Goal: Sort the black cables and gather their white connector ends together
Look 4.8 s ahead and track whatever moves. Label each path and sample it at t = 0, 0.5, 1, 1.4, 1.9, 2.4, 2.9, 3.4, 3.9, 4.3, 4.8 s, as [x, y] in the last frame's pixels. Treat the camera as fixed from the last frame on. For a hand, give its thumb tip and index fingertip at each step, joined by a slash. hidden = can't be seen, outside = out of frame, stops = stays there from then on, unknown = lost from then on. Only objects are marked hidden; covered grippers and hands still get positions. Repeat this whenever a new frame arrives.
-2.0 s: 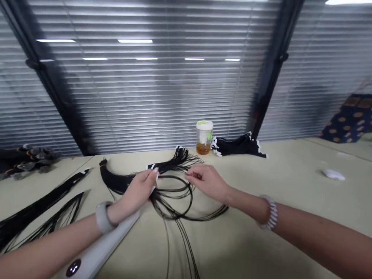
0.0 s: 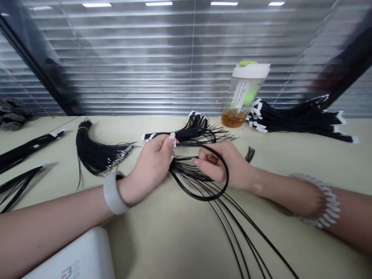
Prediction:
looped black cable bundle with white connectors: [198, 175] [198, 176] [195, 168] [194, 168] [191, 163] [197, 176] [199, 184] [200, 189] [201, 189] [201, 187] [198, 178]
left hand: [175, 135]/[175, 152] [175, 135]/[176, 153] [168, 131]/[171, 148] [165, 130]/[172, 147] [168, 129]/[169, 145] [174, 133]/[172, 155] [182, 138]/[178, 161] [186, 142]/[180, 164] [190, 145]/[183, 168] [189, 143]/[182, 165] [176, 136]/[174, 156]
right hand: [195, 162]/[208, 169] [191, 170]/[199, 178] unknown

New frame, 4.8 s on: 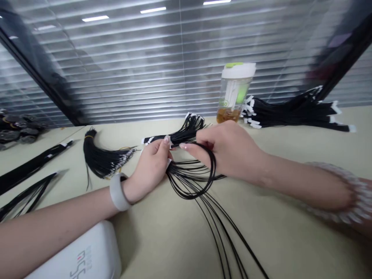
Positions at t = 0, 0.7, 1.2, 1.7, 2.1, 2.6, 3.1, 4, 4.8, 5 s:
looped black cable bundle with white connectors: [191, 175] [192, 175] [193, 174] [194, 172] [192, 173] [192, 177] [192, 176] [191, 177] [195, 181] [195, 182]
left hand: [170, 139]/[170, 157] [170, 139]/[170, 157] [171, 138]/[170, 157] [171, 139]/[171, 158] [168, 137]/[170, 154] [170, 140]/[170, 160] [171, 140]/[170, 160] [172, 140]/[170, 160] [180, 145]/[174, 164] [181, 146]/[175, 165]
right hand: [186, 148]/[211, 154] [182, 170]/[192, 179] [187, 171]/[188, 172] [206, 131]/[208, 135] [207, 115]/[211, 120] [188, 142]/[189, 143] [190, 143]/[202, 153] [190, 143]/[202, 153] [186, 146]/[190, 152] [187, 144]/[194, 154]

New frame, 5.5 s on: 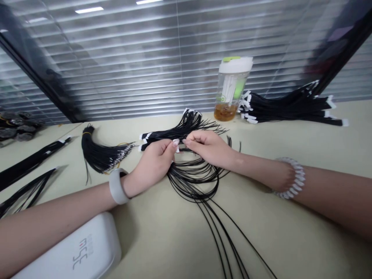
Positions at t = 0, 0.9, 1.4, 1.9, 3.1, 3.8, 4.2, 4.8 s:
looped black cable bundle with white connectors: [193, 177] [194, 171] [192, 167] [191, 169] [184, 163] [189, 160] [190, 170] [191, 174]
left hand: [180, 142]/[173, 159] [179, 140]/[173, 157] [173, 136]/[170, 154] [168, 134]/[170, 150] [161, 129]/[166, 143] [164, 132]/[167, 150] [168, 136]/[168, 154] [171, 136]/[170, 155]

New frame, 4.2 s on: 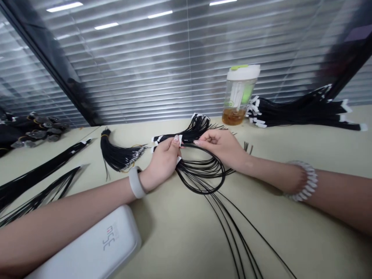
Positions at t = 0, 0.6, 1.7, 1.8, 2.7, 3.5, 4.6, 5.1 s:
looped black cable bundle with white connectors: [200, 170] [201, 175] [202, 177] [201, 177] [195, 165] [197, 167] [203, 169] [201, 172]
left hand: [180, 138]/[180, 155] [183, 138]/[182, 156] [188, 140]/[184, 158] [188, 141]/[184, 158] unknown
right hand: [195, 142]/[199, 145] [195, 145]/[201, 150] [200, 147]/[203, 153] [200, 148]/[203, 153] [190, 144]/[206, 137] [190, 167]/[194, 173] [222, 100]/[213, 103] [193, 141]/[200, 149]

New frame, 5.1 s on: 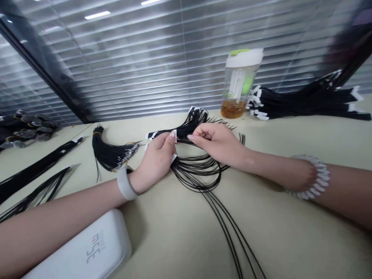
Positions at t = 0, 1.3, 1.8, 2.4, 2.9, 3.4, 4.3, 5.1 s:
left hand: [176, 133]/[173, 152] [183, 138]/[178, 155] [182, 138]/[178, 155] [183, 139]/[178, 156] [184, 139]/[179, 156] [185, 139]/[179, 156] stops
right hand: [188, 137]/[196, 145] [189, 141]/[193, 148] [190, 141]/[191, 146] [195, 143]/[192, 148] [199, 144]/[193, 149] [198, 145]/[193, 149] [198, 145]/[193, 150] [200, 146]/[190, 150]

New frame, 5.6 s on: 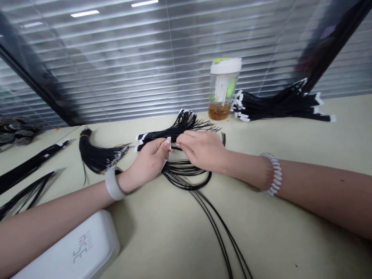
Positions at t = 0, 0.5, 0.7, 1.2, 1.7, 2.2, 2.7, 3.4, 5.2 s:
looped black cable bundle with white connectors: [187, 170] [187, 171] [185, 171] [186, 172] [185, 165] [177, 165] [179, 166] [184, 168] [174, 157]
left hand: [171, 140]/[167, 156] [172, 140]/[168, 156] [173, 140]/[169, 156] [173, 140]/[168, 157] [166, 135]/[165, 152] [161, 132]/[162, 148] [160, 132]/[161, 149] [159, 131]/[162, 148] [151, 127]/[159, 145]
right hand: [182, 145]/[182, 147] [187, 147]/[182, 147] [189, 149]/[179, 147] [188, 148]/[178, 147] [182, 135]/[180, 138] [176, 140]/[195, 145] [189, 162]/[194, 175] [179, 168]/[186, 173] [204, 155]/[204, 162]

